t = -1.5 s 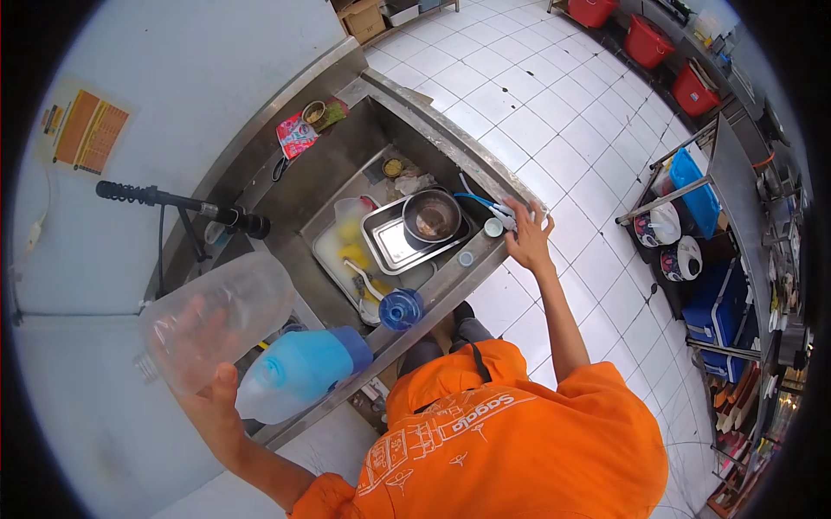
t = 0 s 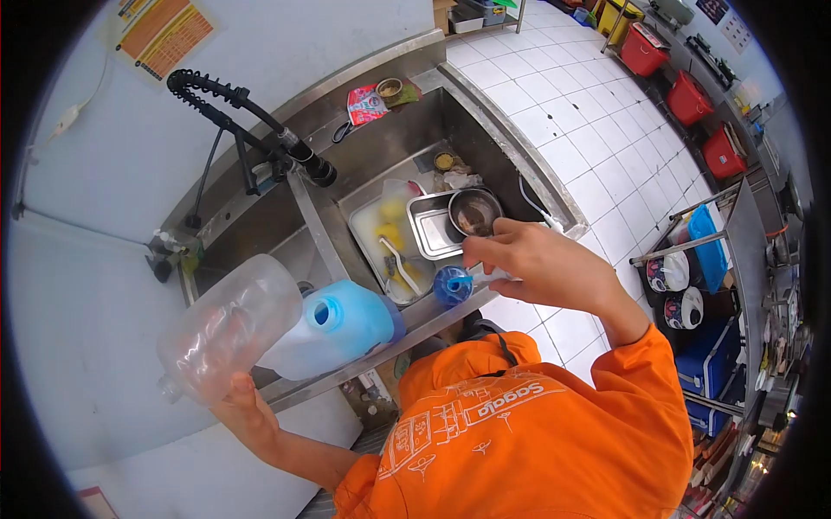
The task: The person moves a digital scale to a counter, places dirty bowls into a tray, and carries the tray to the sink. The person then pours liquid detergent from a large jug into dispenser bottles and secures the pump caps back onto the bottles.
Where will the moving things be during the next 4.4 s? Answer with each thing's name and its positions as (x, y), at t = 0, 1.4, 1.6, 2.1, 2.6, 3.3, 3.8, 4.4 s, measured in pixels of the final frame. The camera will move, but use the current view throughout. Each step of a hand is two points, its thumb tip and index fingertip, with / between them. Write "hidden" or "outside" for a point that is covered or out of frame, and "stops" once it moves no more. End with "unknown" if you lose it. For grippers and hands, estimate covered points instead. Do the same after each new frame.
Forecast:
clear plastic dispenser bottle: (452, 285) (339, 137) (306, 139) stops
white pump cap with tube: (478, 267) (341, 108) (324, 109) (291, 112) stops
clear plastic dispenser bottle: (231, 330) (187, 412) (197, 425) (245, 359) (472, 273) stops
left hand: (235, 374)/(194, 341) (183, 428)/(170, 428) (198, 440)/(182, 443) (246, 360)/(202, 334) (480, 293)/(460, 253) (486, 292)/(456, 260) (486, 300)/(457, 264) (222, 402)/(193, 356)
right hand: (497, 281)/(473, 261) (329, 155)/(342, 119) (301, 146)/(310, 115) (368, 125)/(380, 104) (525, 244)/(515, 226) (493, 280)/(490, 250) (497, 278)/(485, 251) (434, 322)/(424, 264)

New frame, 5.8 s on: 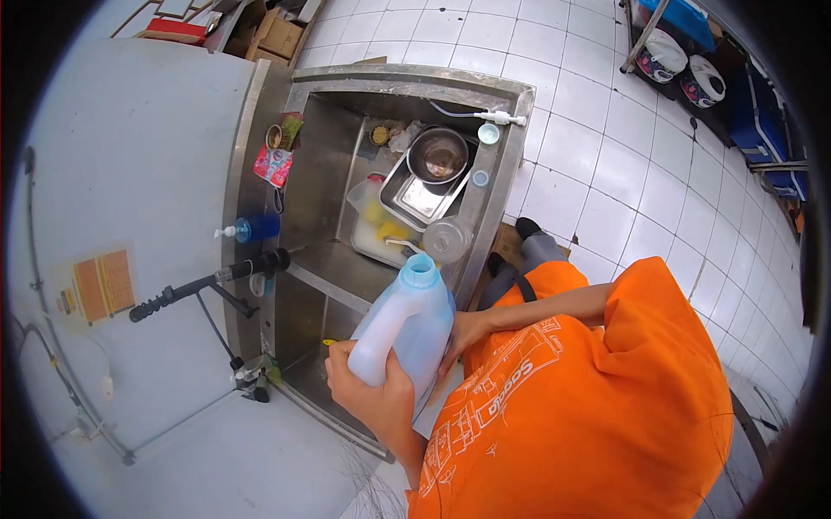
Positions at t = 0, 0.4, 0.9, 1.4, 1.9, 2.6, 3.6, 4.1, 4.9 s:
left hand: (377, 347)/(364, 353) (382, 333)/(369, 336) (390, 326)/(375, 326) (392, 322)/(376, 320) (392, 321)/(375, 318) (392, 320)/(376, 318) (394, 323)/(379, 322) stops

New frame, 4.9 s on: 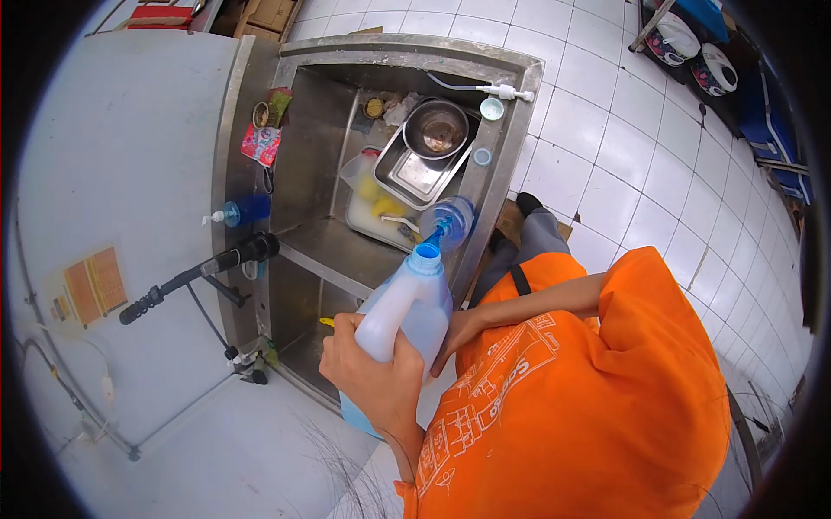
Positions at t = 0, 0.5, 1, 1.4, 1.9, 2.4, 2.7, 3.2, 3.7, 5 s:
large detergent jug: (405, 319) (405, 319) (404, 320) (404, 321) (404, 320) (404, 319) (406, 316) (380, 337) (365, 367) (330, 404)
left hand: (387, 328)/(369, 328) (387, 327)/(369, 327) (385, 328)/(367, 327) (385, 327)/(369, 328) (385, 329)/(369, 328) (383, 325)/(367, 326) (383, 318)/(367, 319) (335, 356)/(324, 362) (335, 407)/(330, 409) (333, 402)/(326, 403)
right hand: (438, 374)/(416, 355) (436, 374)/(414, 355) (438, 375)/(417, 360) (437, 375)/(418, 362) (436, 376)/(417, 362) (437, 372)/(419, 360) (438, 368)/(416, 350) (433, 357)/(411, 304) (461, 216)/(464, 216) (333, 394)/(318, 398)

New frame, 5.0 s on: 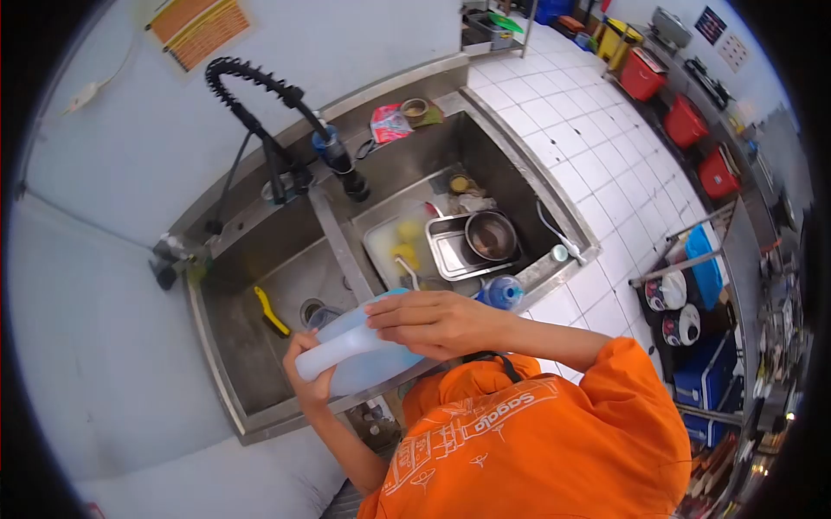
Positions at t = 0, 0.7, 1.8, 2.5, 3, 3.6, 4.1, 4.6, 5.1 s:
large detergent jug: (357, 353) (373, 341) (365, 348) (379, 375) (591, 417) (569, 369) (497, 310) hidden hidden
white screw cap: (558, 253) (558, 253) (558, 253) (509, 328) (453, 396) (527, 384) (450, 285) hidden hidden
left hand: (337, 356)/(321, 353) (335, 355)/(317, 350) (335, 354)/(319, 352) (366, 387)/(353, 365) (555, 446)/(547, 432) (561, 387)/(552, 382) (494, 306)/(489, 309) (499, 371)/(494, 364) (509, 328)/(466, 293)
right hand: (406, 340)/(389, 334) (545, 260)/(539, 240) (434, 332)/(407, 287) (398, 377)/(372, 345) (621, 434)/(629, 393) (578, 371)/(589, 364) (526, 388)/(529, 383) (538, 382)/(543, 374) (573, 265)/(577, 248)

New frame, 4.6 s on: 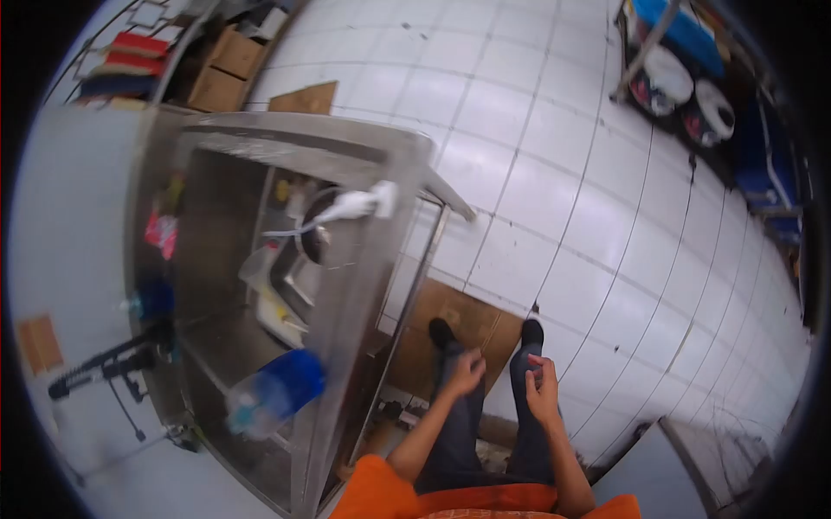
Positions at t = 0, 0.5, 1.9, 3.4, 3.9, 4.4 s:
clear plastic dispenser bottle: (277, 392) (277, 392) (200, 401) (216, 465) (182, 433) (188, 434)
white pump cap with tube: (358, 204) (351, 208) (141, 447) (206, 483) (168, 450) (174, 452)
white and teal scrub brush: (160, 364) (160, 364) (160, 364) (165, 377) (177, 413) (177, 408)
left hand: (484, 363)/(478, 351) (263, 477)/(202, 453) (197, 413)/(171, 400) (205, 461)/(206, 467) (172, 439)/(175, 430) (178, 437)/(182, 434)
right hand: (530, 374)/(532, 357) (375, 235)/(351, 198) (144, 454)/(133, 451) (176, 375)/(158, 375) (185, 411)/(179, 415) (187, 403)/(174, 406)

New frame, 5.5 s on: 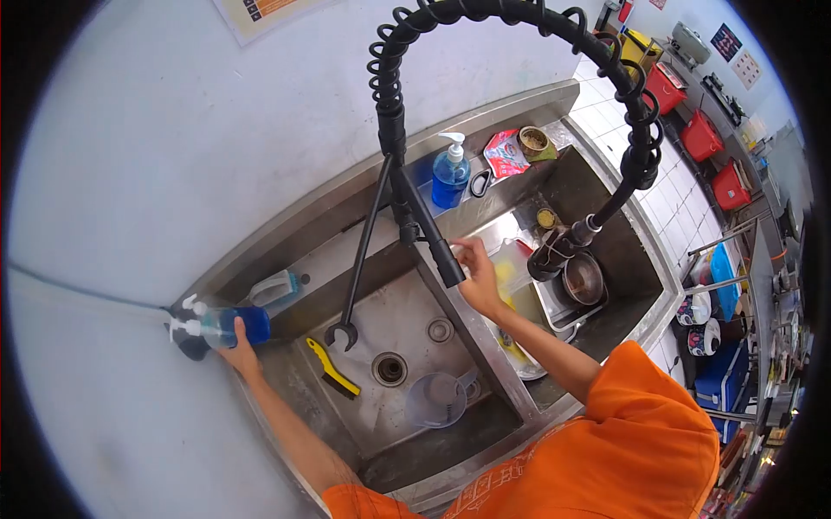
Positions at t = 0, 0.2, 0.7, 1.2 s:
clear plastic dispenser bottle: (235, 326) (238, 330) (283, 305) (264, 303)
white pump cap with tube: (190, 327) (193, 332) (232, 297) (217, 302)
black faucet spray head: (553, 254) (553, 254) (467, 293) (415, 338)
left hand: (237, 318)/(213, 320) (241, 322)/(212, 326) (274, 303)/(267, 297) (251, 299)/(256, 283)
right hand: (449, 260)/(453, 246) (499, 317)/(506, 307) (453, 293)/(461, 268) (395, 337)/(405, 322)

